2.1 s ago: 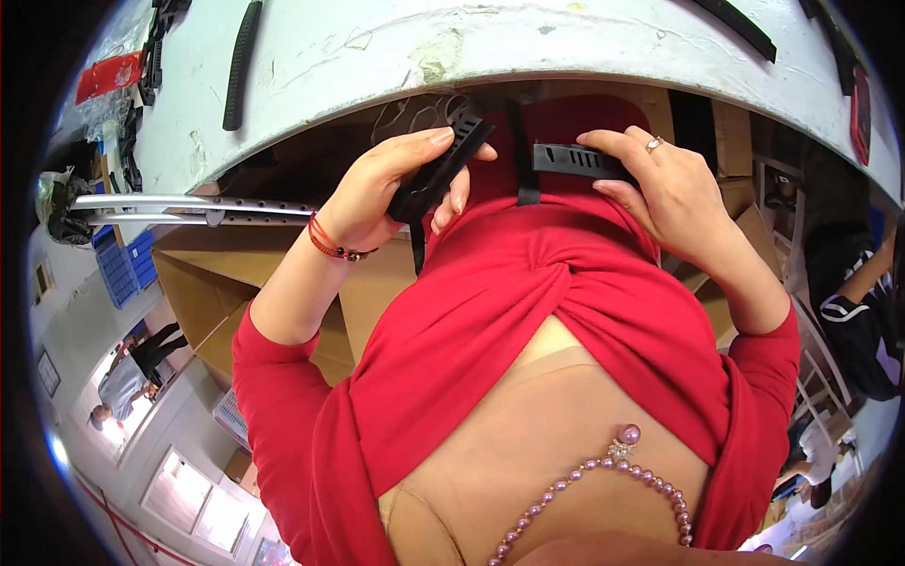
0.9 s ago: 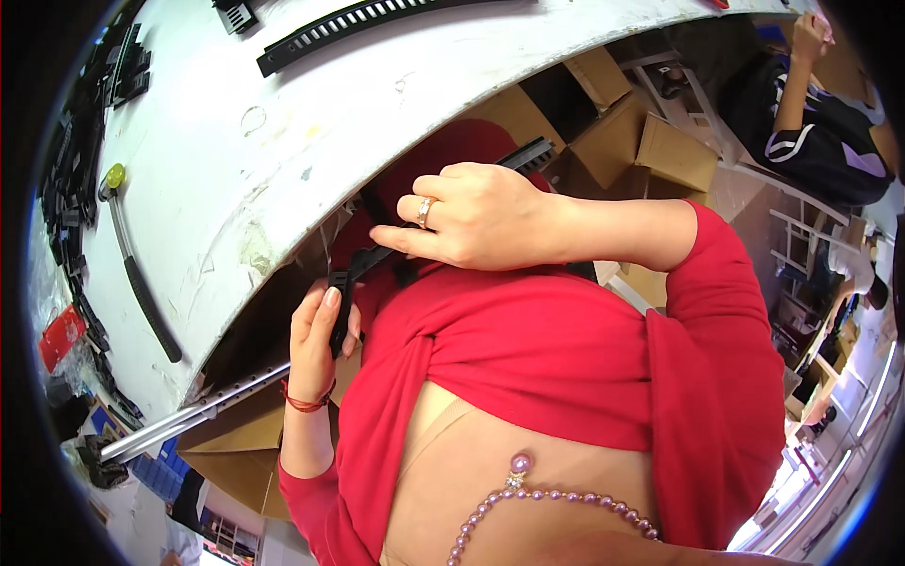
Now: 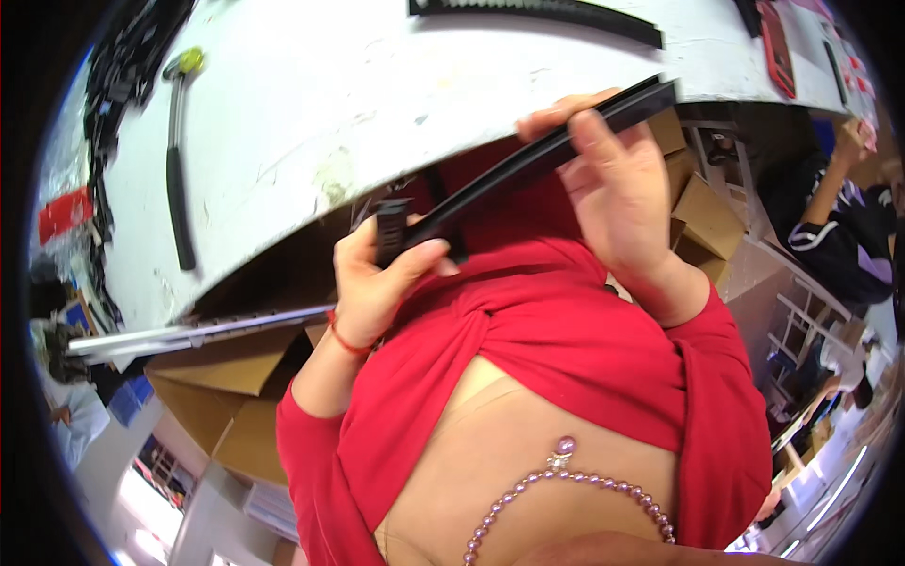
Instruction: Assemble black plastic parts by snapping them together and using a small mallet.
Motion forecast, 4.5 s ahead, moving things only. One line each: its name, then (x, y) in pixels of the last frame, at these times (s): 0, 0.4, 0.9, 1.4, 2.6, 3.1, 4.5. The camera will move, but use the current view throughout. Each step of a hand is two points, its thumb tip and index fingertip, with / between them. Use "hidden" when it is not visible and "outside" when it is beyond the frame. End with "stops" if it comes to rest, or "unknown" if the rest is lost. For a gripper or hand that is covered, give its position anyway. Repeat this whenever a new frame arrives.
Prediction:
small mallet with yellow tip: (174, 153) (174, 153) (174, 153) (174, 153) (174, 153) (174, 153) (228, 260)
long black slotted strip: (537, 158) (491, 138) (511, 206) (523, 230) (527, 243) (524, 251) (400, 117)
short black slotted piece: (392, 233) (351, 242) (379, 245) (399, 279) (433, 279) (439, 279) (242, 180)
left hand: (435, 244)/(427, 228) (352, 231)/(385, 232) (410, 251)/(411, 257) (394, 274)/(415, 276) (438, 283)/(423, 296) (444, 283)/(429, 294) (247, 315)/(223, 293)
right hand: (582, 122)/(564, 98) (514, 166)/(497, 106) (492, 241)/(446, 210) (488, 271)/(460, 235) (488, 276)/(481, 250) (490, 279)/(485, 255) (404, 125)/(387, 107)

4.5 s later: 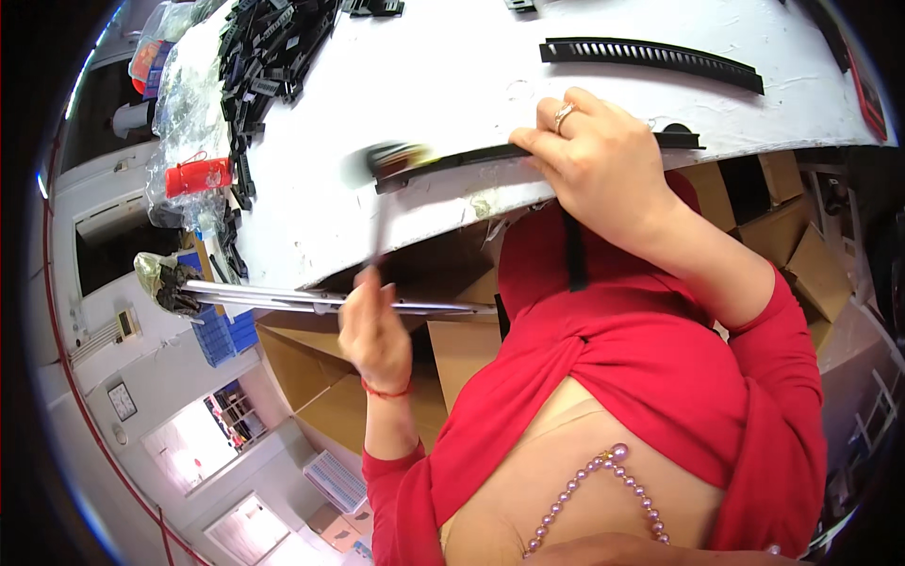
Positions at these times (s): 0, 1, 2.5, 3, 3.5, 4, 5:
small mallet with yellow tip: (378, 241) (337, 139) hidden (333, 166) stops
long black slotted strip: (655, 55) (655, 55) (616, 119) (720, 79) (659, 209) (657, 231) (669, 241)
short black slotted piece: hidden hidden outside (461, 64) (461, 64) (461, 62) (492, 261)
left hand: (381, 290)/(366, 266) (354, 178)/(332, 154) (374, 6)/(356, 10) (546, 160)/(556, 107) (573, 229)/(585, 216) (466, 74)/(459, 56) (486, 256)/(505, 253)

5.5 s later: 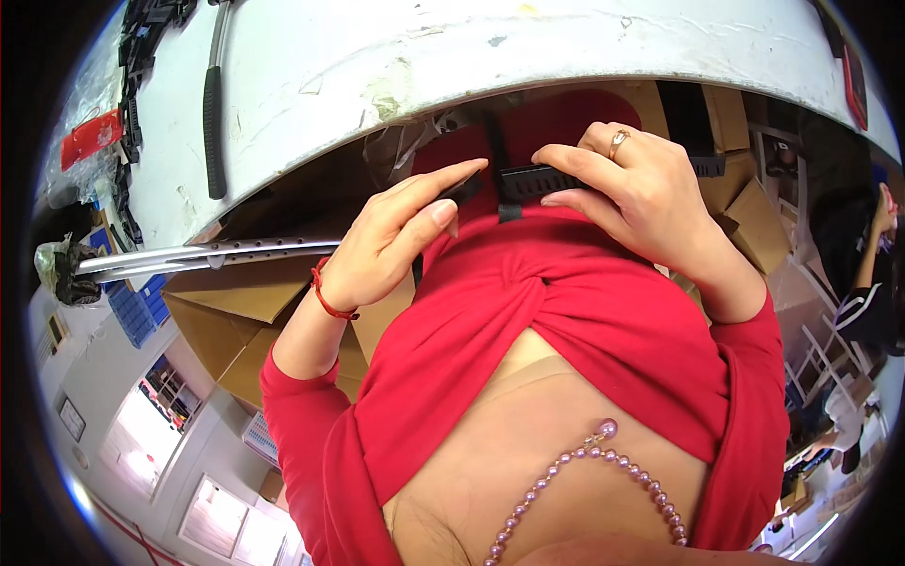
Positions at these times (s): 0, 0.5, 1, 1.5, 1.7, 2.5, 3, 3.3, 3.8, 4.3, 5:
small mallet with yellow tip: (213, 78) (213, 78) (213, 78) (213, 78) (213, 78) (213, 78) (213, 78) (213, 78) (213, 78) (217, 91) (304, 123)
long black slotted strip: (615, 173) (608, 173) (601, 176) (602, 177) (603, 178) (597, 187) (588, 196) (588, 190) (604, 186) (504, 22) (512, 12)
short black slotted piece: (455, 192) (434, 217) (434, 210) (426, 211) (448, 197) (459, 224) (474, 234) (481, 219) (495, 225) (311, 63) (304, 53)
left hand: (451, 211)/(476, 166) (429, 177)/(479, 197) (424, 166)/(467, 208) (415, 178)/(464, 178) (431, 200)/(462, 172) (456, 218)/(459, 243) (479, 242)/(468, 247) (488, 234)/(465, 226) (495, 245)/(472, 229) (225, 115)/(208, 122) (289, 178)/(280, 126)
right hand: (558, 199)/(548, 155) (552, 199)/(542, 157) (548, 202)/(545, 161) (550, 204)/(538, 161) (551, 205)/(539, 161) (541, 224)/(534, 187) (539, 236)/(530, 204) (540, 220)/(537, 188) (558, 210)/(546, 189) (497, 30)/(475, 8) (495, 18)/(488, 13)

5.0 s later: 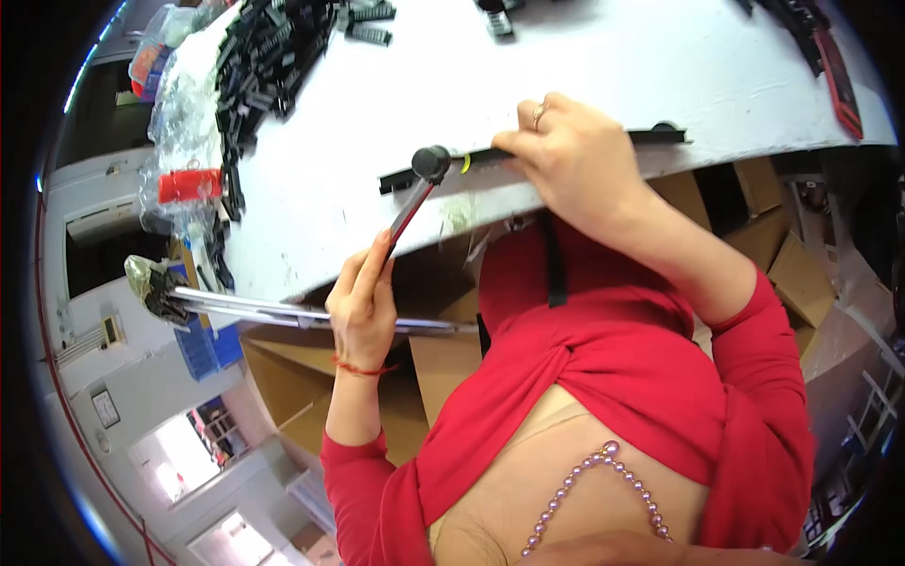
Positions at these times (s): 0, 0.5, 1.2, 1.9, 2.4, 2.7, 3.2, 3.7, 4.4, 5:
small mallet with yellow tip: (397, 229) (312, 189) stops
long black slotted strip: (534, 149) outside hidden hidden hidden hidden hidden hidden hidden hidden
long black slotted strip: hidden hidden hidden outside (560, 109) (590, 162) (589, 240) (597, 278) (607, 274) (608, 280)
short black slotted piece: hidden (366, 42) (366, 42) (366, 42) (366, 42) (389, 55) (471, 266) (490, 307) (503, 301) (505, 306)
left hand: (384, 268)/(380, 230) (348, 205)/(327, 176) (360, 203)/(354, 185) (360, 202)/(355, 185) (378, 81)/(378, 52) (378, 60)/(385, 38) (483, 281)/(483, 243) (496, 295)/(512, 286) (506, 304)/(527, 297) (505, 307)/(517, 323)
right hand: (523, 155)/(519, 151) outside outside outside (588, 161)/(576, 108) (615, 189)/(592, 130) (604, 260)/(589, 218) (603, 292)/(590, 264) (596, 292)/(581, 260) (582, 300)/(576, 275)

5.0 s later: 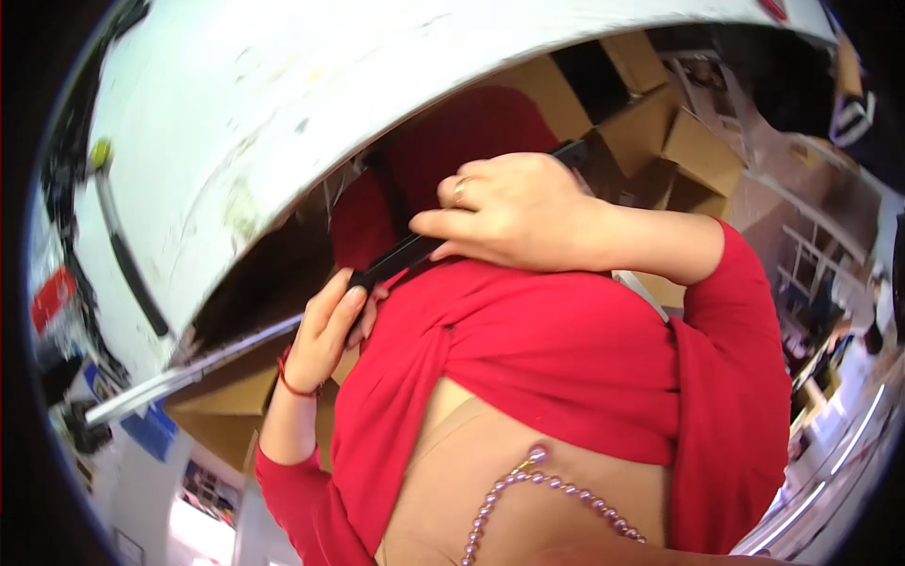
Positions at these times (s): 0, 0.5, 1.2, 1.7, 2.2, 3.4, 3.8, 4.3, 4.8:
small mallet with yellow tip: (116, 238) (116, 238) (116, 238) (116, 238) (116, 238) (95, 271) (117, 237) stops
long black slotted strip: (474, 215) (476, 223) (472, 227) (481, 224) (485, 224) (297, 75) hidden hidden hidden
short black slotted piece: (356, 287) (364, 279) (386, 297) (395, 284) (383, 298) (162, 196) hidden hidden hidden
left hand: (358, 286)/(381, 295) (360, 282)/(379, 296) (399, 305)/(387, 307) (405, 294)/(394, 293) (395, 323)/(376, 308) (122, 300)/(86, 279) (151, 243)/(114, 224) (169, 223)/(147, 204) (168, 221)/(152, 204)
right hand: (447, 249)/(428, 222) (454, 257)/(439, 227) (458, 262)/(440, 239) (458, 254)/(444, 229) (477, 253)/(431, 228) (302, 86)/(285, 75) unknown

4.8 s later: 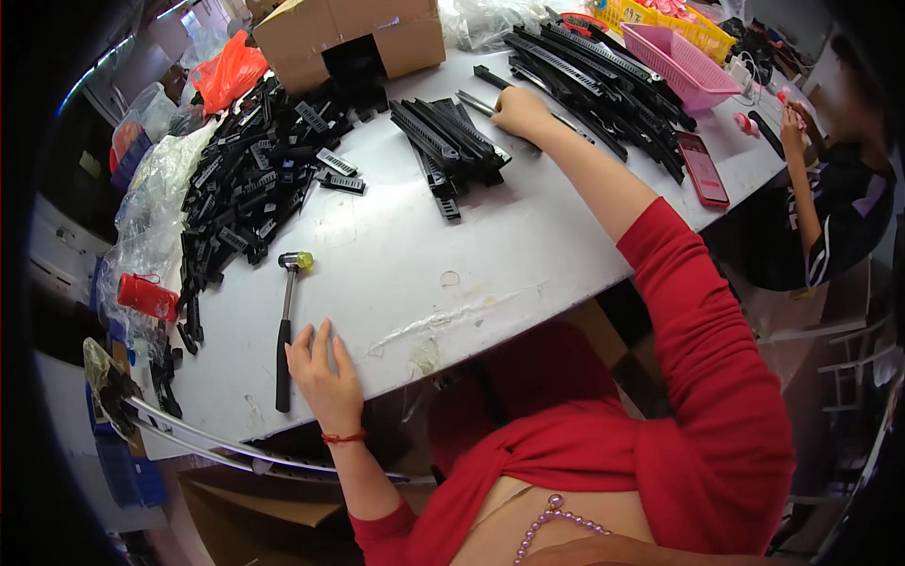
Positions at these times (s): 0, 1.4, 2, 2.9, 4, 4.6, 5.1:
long black slotted strip: (502, 119) (509, 350) (534, 388) (558, 401) (543, 404) stops
short black slotted piece: hidden (364, 353) (447, 433) (487, 447) (481, 437) (488, 438) (492, 437)
left hand: (335, 343)/(325, 324) (366, 349)/(352, 322) (443, 408)/(467, 413) (491, 447)/(490, 456) (484, 443)/(476, 442) (491, 442)/(480, 443) (494, 442)/(479, 444)
right hand: (490, 117)/(501, 114) (512, 358)/(481, 352) (537, 400)/(511, 385) (541, 426)/(526, 411) (528, 422)/(522, 406) stops

